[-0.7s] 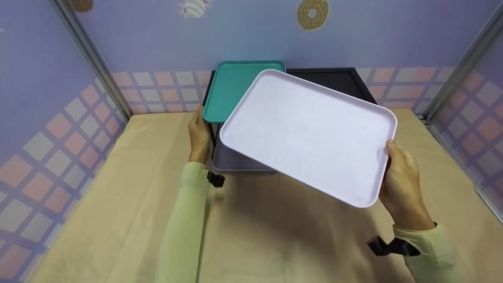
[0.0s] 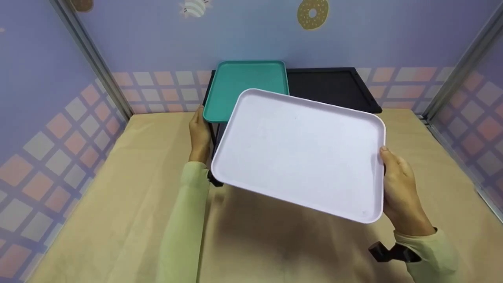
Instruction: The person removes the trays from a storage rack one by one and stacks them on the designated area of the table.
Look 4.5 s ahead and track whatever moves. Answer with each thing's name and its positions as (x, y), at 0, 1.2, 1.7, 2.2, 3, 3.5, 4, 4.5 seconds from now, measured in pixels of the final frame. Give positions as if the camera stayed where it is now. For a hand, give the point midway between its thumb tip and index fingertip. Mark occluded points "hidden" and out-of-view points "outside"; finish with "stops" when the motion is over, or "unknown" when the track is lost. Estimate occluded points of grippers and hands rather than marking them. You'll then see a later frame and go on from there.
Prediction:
pale lavender tray: (302, 153) (300, 177) (300, 185) (297, 193) (294, 208) (293, 210) (292, 213) (292, 214)
right hand: (372, 146) (365, 160) (361, 166) (355, 171) (346, 183) (346, 185) (345, 187) (342, 189)

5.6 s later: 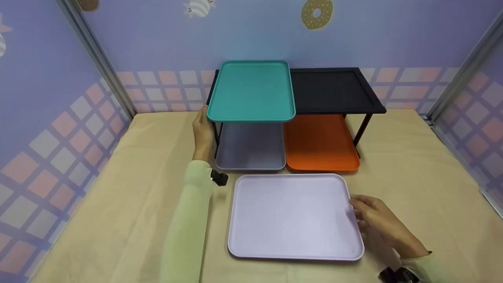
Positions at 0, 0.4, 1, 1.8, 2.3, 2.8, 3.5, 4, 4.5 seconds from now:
teal tray: (252, 90) (252, 90) (252, 90) (252, 90) (252, 90) (252, 90) (253, 90) (259, 91) (280, 94)
right hand: (344, 196) (346, 197) (342, 191) (311, 150) (293, 128) (275, 116) (270, 112) (281, 112) (311, 109)

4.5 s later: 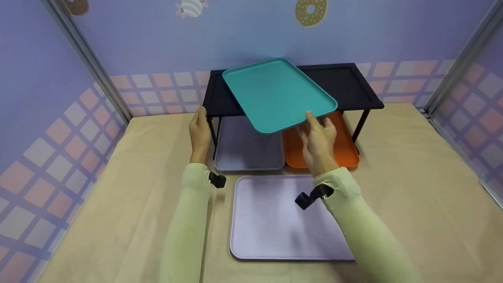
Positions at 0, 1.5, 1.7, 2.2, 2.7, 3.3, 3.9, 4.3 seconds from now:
teal tray: (277, 93) (301, 95) (302, 97) (307, 100) (313, 103) (317, 105) (324, 112) (321, 118)
right hand: (309, 107) (351, 105) (356, 105) (366, 105) (377, 107) (382, 110) (391, 112) (393, 115)

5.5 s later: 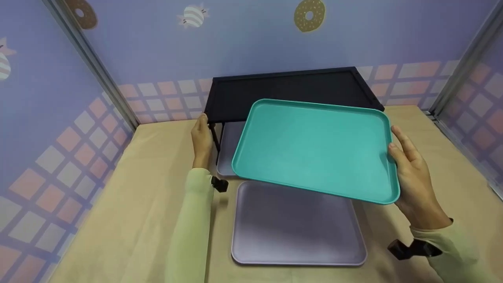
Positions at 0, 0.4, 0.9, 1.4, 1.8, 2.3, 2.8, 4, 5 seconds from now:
teal tray: (318, 148) (317, 152) (311, 165) (306, 181) (307, 189) (303, 194) (302, 201) (298, 211) (297, 216)
right hand: (389, 131) (389, 133) (380, 143) (372, 157) (372, 164) (365, 168) (361, 173) (352, 180) (348, 187)

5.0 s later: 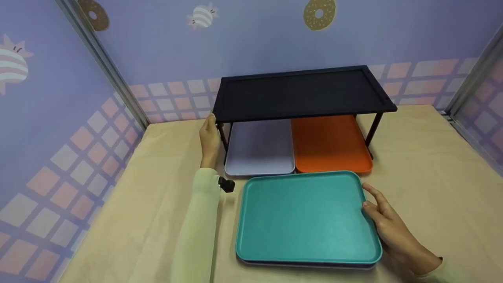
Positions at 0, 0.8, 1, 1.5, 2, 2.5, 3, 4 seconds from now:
orange tray: (329, 142) (329, 142) (329, 142) (329, 142) (329, 142) (320, 138) (322, 134) (320, 142)
right hand: (359, 189) (356, 202) (357, 204) (358, 185) (357, 164) (357, 152) (350, 133) (367, 133)

